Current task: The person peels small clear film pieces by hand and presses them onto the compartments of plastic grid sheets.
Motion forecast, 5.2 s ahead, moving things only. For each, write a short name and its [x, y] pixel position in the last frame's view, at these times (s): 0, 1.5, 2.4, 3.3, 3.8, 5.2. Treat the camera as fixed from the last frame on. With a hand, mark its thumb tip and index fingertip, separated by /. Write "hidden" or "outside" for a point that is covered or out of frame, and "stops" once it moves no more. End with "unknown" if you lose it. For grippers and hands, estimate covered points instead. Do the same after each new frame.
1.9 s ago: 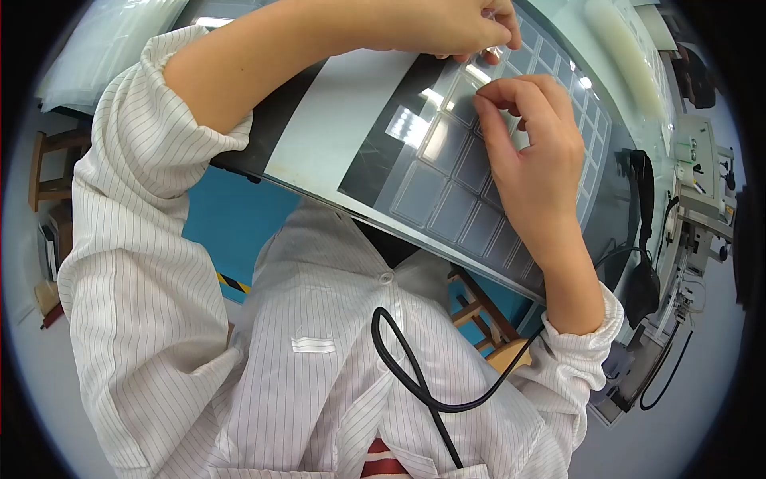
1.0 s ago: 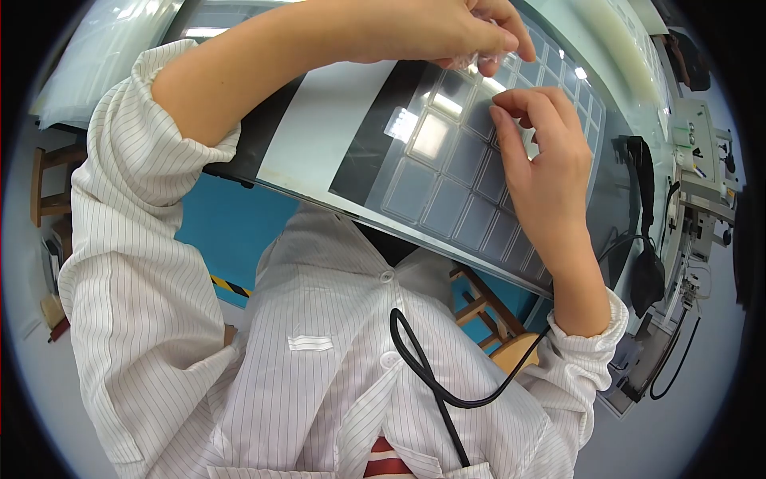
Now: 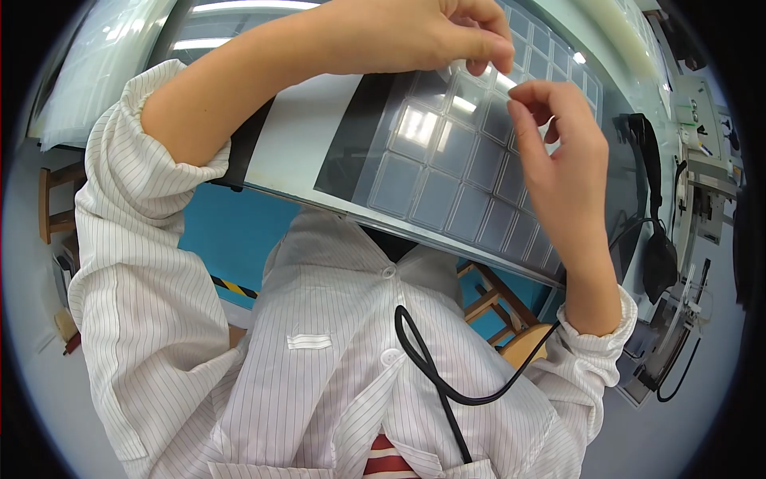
bunch of clear film pieces: [467, 62] [486, 48] [481, 82] [526, 81] [526, 87] [514, 98]
left hand: [508, 59]/[490, 72] [517, 74]/[517, 79] [523, 71]/[538, 82] [539, 77]/[544, 87] [541, 85]/[546, 94] [542, 105]/[544, 106]
right hand: [518, 104]/[517, 95] [518, 116]/[522, 101] [544, 128]/[546, 114] [536, 132]/[542, 123] [538, 136]/[546, 124] [558, 156]/[562, 148]

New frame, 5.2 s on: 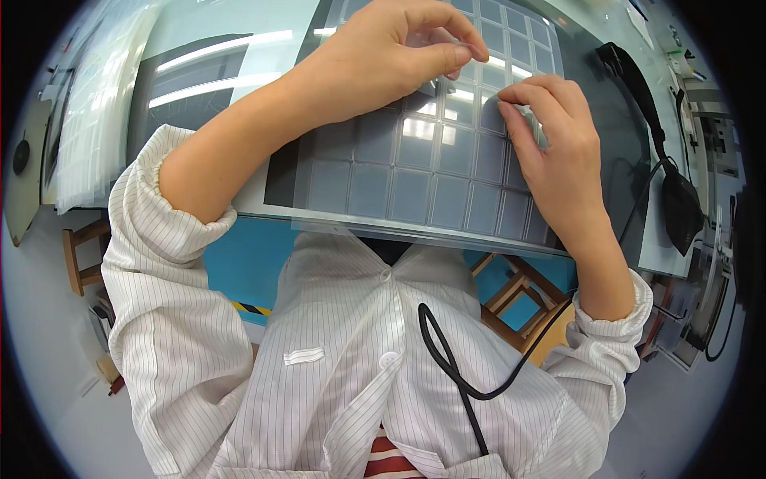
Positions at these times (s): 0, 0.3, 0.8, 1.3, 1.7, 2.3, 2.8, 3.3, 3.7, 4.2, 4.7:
bunch of clear film pieces: [433, 66] [409, 37] [431, 34] [455, 54] [468, 50] [462, 51] [474, 58] [471, 67] [478, 70] [492, 77] [477, 66]
left hand: [463, 62]/[472, 61] [459, 62]/[459, 54] [466, 61]/[468, 52] [492, 87]/[479, 88] [487, 69]/[494, 69] [503, 75]/[485, 68] [502, 74]/[502, 80] [482, 71]/[508, 74] [518, 97]/[507, 93] [496, 69]/[511, 76] [510, 84]/[507, 81]
right hand: [509, 108]/[509, 98] [492, 105]/[492, 94] [493, 100]/[496, 91] [533, 112]/[530, 101] [514, 115]/[517, 102] [511, 108]/[512, 95] [541, 118]/[540, 106] [534, 111]/[536, 103] [538, 120]/[536, 107] [545, 149]/[544, 136] [545, 136]/[546, 128]

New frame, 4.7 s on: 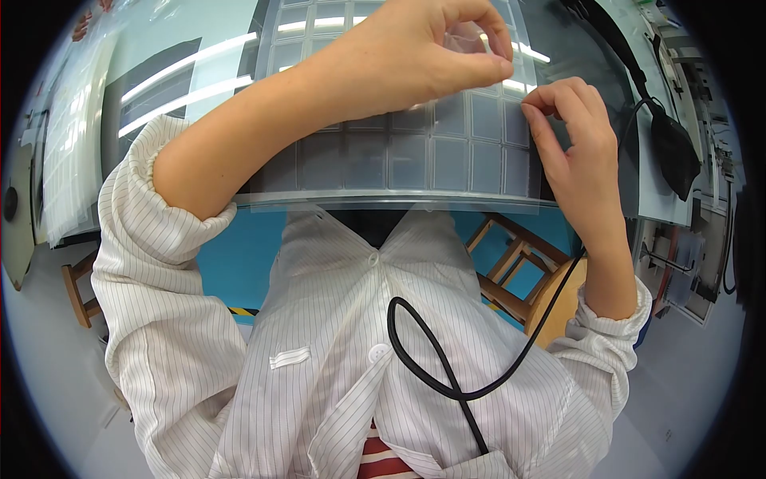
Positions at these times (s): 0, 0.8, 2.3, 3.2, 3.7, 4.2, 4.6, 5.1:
bunch of clear film pieces: [464, 41] [478, 42] [503, 68] [493, 58] [460, 68] [458, 44] [482, 53] [424, 36]
left hand: [501, 59]/[496, 55] [510, 70]/[503, 72] [570, 90]/[567, 104] [565, 91]/[536, 94] [513, 36]/[511, 52] [471, 7]/[499, 11] [553, 94]/[535, 94] outside/[470, 4]
right hand: [535, 110]/[536, 103] [542, 147]/[544, 136] [576, 124]/[585, 119] [550, 112]/[552, 92] [522, 130]/[524, 114] [517, 149]/[522, 135] [526, 136]/[531, 128] [525, 104]/[520, 91]

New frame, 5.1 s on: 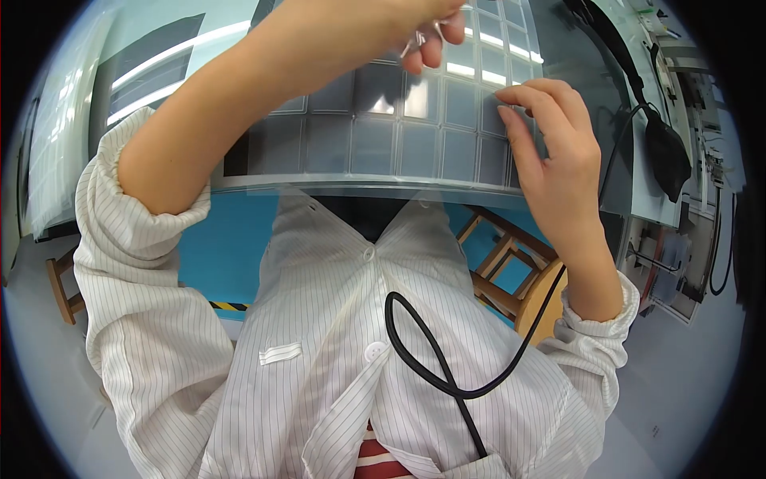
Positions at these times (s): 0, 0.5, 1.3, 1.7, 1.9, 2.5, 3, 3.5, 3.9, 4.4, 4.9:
clear plastic grid sheet: [403, 57] [407, 74] [388, 62] [388, 62] [388, 62] [388, 62] [388, 62] [388, 62] [388, 62] [438, 80] [404, 73]
bunch of clear film pieces: [425, 34] [430, 38] [462, 45] [428, 10] [426, 11] [455, 50] [431, 11] [433, 16] [424, 36] [447, 10] [444, 7]
left hand: outside/[473, 8] [457, 20]/[461, 28] [500, 91]/[484, 92] [447, 15]/[451, 17] [445, 17]/[453, 19] [500, 79]/[478, 85] [463, 26]/[469, 33] [482, 43]/[472, 50] [480, 24]/[459, 40] [500, 37]/[474, 45] [488, 38]/[468, 46]
right hand: [513, 107]/[510, 94] [508, 127]/[508, 109] [516, 91]/[517, 75] [487, 112]/[486, 102] [487, 113]/[488, 103] [500, 104]/[510, 87] [469, 149]/[468, 131] [467, 145]/[468, 127] [483, 89]/[477, 79] [483, 116]/[485, 101] [476, 123]/[477, 111]

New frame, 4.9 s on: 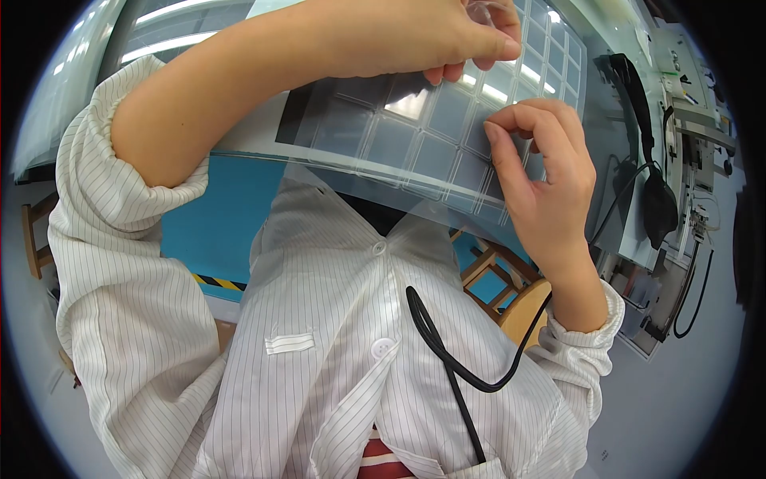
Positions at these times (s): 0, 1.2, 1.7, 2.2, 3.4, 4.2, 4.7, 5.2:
clear plastic grid sheet: [461, 84] [461, 84] [461, 84] [461, 84] [512, 62] [496, 57] [489, 53] [489, 53]
bunch of clear film pieces: [481, 14] [451, 21] [443, 21] [464, 46] [462, 18] stops
left hand: [519, 49]/[498, 55] [486, 23]/[464, 39] [479, 28]/[464, 42] [532, 87]/[490, 96] [480, 14]/[485, 10] [534, 73]/[500, 50] [481, 7]/[480, 15] [482, 14]/[479, 20]
right hand: [494, 130]/[498, 118] [466, 155]/[470, 140] [459, 158]/[465, 140] [505, 100]/[507, 83] [511, 81]/[510, 68] [539, 79]/[538, 63] [488, 108]/[491, 93] [490, 104]/[490, 86]

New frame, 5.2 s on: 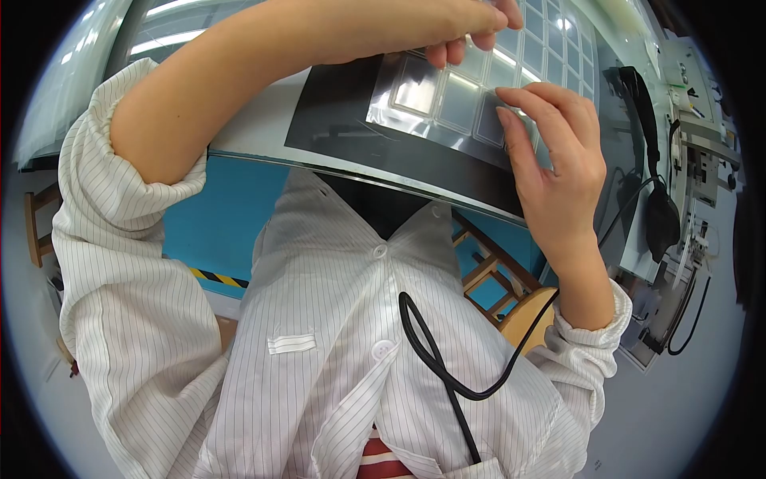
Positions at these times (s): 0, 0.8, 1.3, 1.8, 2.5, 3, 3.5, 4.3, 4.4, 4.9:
clear plastic grid sheet: [510, 61] [519, 71] [528, 70] [514, 57] [514, 57] [514, 57] [505, 63] [540, 100] stops
bunch of clear film pieces: [482, 30] [495, 50] outside outside [473, 16] [478, 23] [469, 36] [486, 39] [486, 39] [487, 31]
left hand: [505, 24]/[500, 30] [551, 51]/[515, 65] outside [500, 1]/[496, 14] outside/[488, 14] [506, 11]/[495, 22] [525, 29]/[496, 41] [507, 25]/[489, 34] stops
right hand: [508, 110]/[510, 93] [557, 65]/[552, 43] [503, 78]/[506, 64] [511, 81]/[511, 66] [486, 126]/[487, 107] [492, 122]/[492, 110] [528, 89]/[532, 80] [499, 89]/[502, 74] stops

